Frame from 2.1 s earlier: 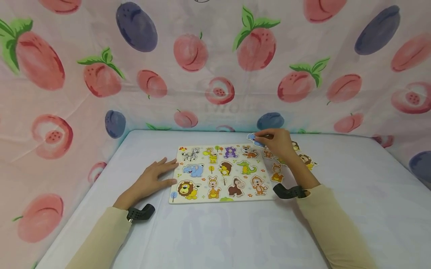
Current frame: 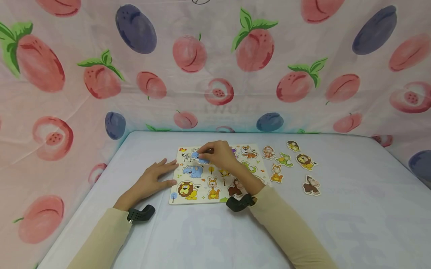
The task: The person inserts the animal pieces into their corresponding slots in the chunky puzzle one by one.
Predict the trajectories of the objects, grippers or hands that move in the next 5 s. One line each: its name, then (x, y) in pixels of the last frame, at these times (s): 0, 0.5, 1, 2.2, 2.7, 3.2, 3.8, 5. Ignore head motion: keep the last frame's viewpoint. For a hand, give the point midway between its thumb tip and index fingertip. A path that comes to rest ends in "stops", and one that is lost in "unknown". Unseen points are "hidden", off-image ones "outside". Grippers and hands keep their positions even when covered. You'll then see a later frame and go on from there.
blue elephant puzzle piece: (200, 158) (195, 163) (192, 168) stops
right hand: (199, 155) (194, 160) (191, 164) (190, 168) (190, 168) (190, 168) (191, 167) (237, 142)

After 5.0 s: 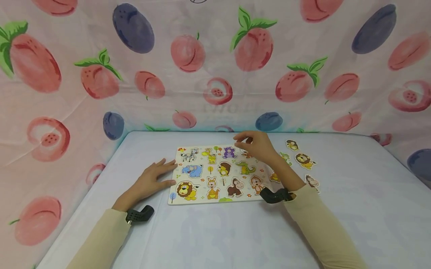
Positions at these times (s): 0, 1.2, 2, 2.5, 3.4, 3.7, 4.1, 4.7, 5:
brown hedgehog puzzle piece: (292, 145) (292, 145) (290, 145) (290, 145) (290, 145) (289, 145) (289, 146) (285, 144) (281, 144)
right hand: (236, 142) (286, 133) (293, 143) (292, 143) (291, 143) (290, 143) (290, 143) (285, 140) (282, 140)

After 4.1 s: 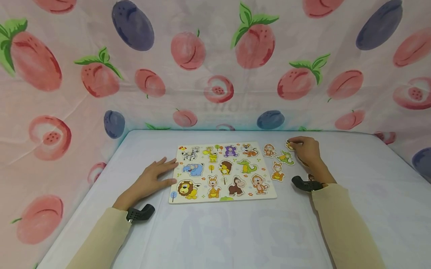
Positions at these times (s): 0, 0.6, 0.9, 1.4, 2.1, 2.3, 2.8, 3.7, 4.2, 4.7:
brown hedgehog puzzle piece: (291, 144) (286, 142) (283, 142) (276, 141) (266, 142) (262, 144) (253, 145) (238, 154) (231, 159) (227, 163)
right hand: (292, 142) (287, 139) (284, 138) (277, 137) (266, 139) (261, 140) (253, 142) (237, 150) (231, 155) (226, 160)

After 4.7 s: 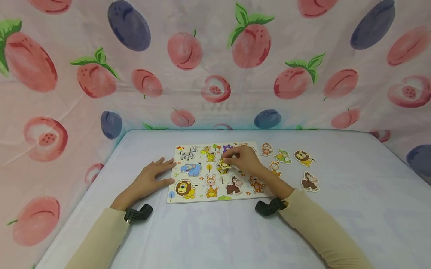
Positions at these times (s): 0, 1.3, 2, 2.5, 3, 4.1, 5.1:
right hand: (224, 159) (222, 165) (222, 164) (222, 165) (225, 159) (256, 145) (279, 149)

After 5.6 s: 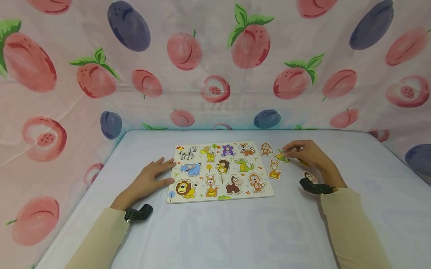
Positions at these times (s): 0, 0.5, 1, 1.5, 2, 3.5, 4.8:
green crocodile puzzle piece: (282, 156) (282, 156) (283, 156) (282, 156) (281, 153) (267, 153) (247, 163)
right hand: (284, 153) (283, 155) (282, 155) (282, 155) (281, 153) (267, 153) (248, 162)

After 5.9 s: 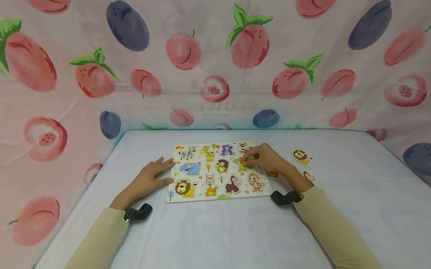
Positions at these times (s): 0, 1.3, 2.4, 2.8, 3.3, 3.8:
right hand: (243, 163) (243, 164) (250, 154) (255, 149) (263, 144) (273, 141)

